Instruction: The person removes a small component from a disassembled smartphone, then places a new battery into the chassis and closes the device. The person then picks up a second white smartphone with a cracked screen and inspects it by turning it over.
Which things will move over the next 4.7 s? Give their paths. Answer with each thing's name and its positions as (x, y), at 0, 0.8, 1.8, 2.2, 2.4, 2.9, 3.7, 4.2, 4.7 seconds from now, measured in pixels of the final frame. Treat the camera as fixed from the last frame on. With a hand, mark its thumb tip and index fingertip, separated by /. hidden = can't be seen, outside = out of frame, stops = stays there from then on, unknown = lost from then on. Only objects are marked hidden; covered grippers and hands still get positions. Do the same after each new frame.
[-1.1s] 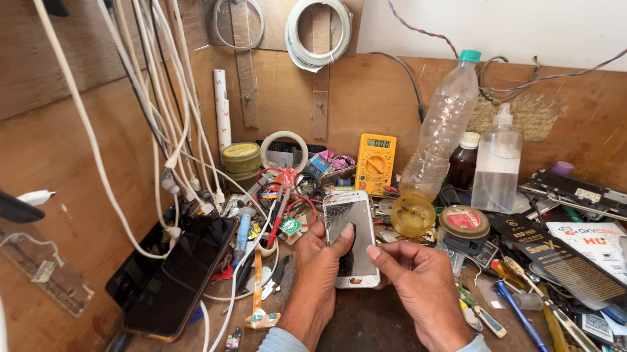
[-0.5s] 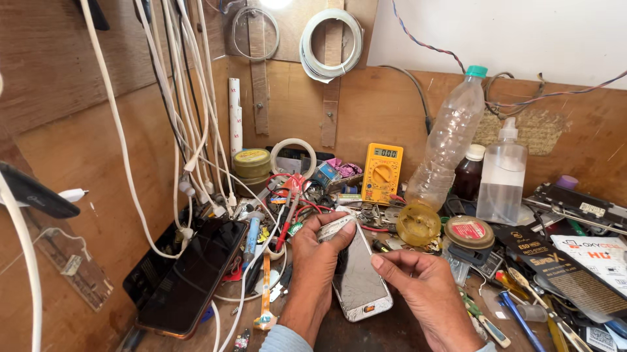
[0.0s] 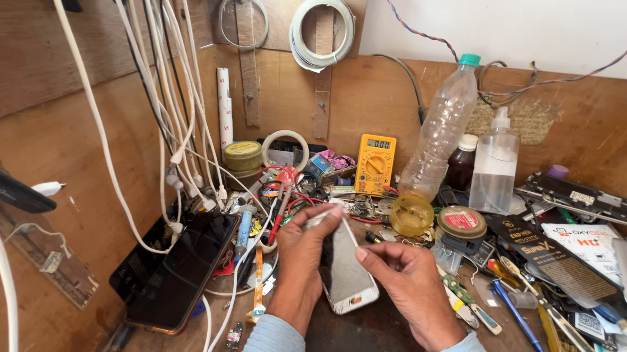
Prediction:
white smartphone with cracked screen: (342, 261) (332, 237) (329, 236) (340, 243) (343, 245) (343, 245) (344, 241) (338, 249) (331, 261)
small thin dark tool: hidden hidden (402, 273) (394, 248) (394, 249) (393, 243) (394, 235) (392, 243) (380, 235)
left hand: (336, 212)/(332, 206) (340, 221)/(335, 206) (317, 209)/(298, 204) (324, 212)/(313, 201) (325, 212)/(315, 201) (325, 211)/(315, 202) (327, 214)/(309, 205) (325, 232)/(302, 211) (343, 269)/(318, 227)
right hand: (363, 256)/(358, 256) (366, 258)/(359, 255) (411, 285)/(424, 281) (398, 253)/(402, 241) (395, 251)/(397, 241) (393, 244)/(390, 236) (399, 238)/(405, 236) (396, 246)/(394, 240) (380, 242)/(378, 231)

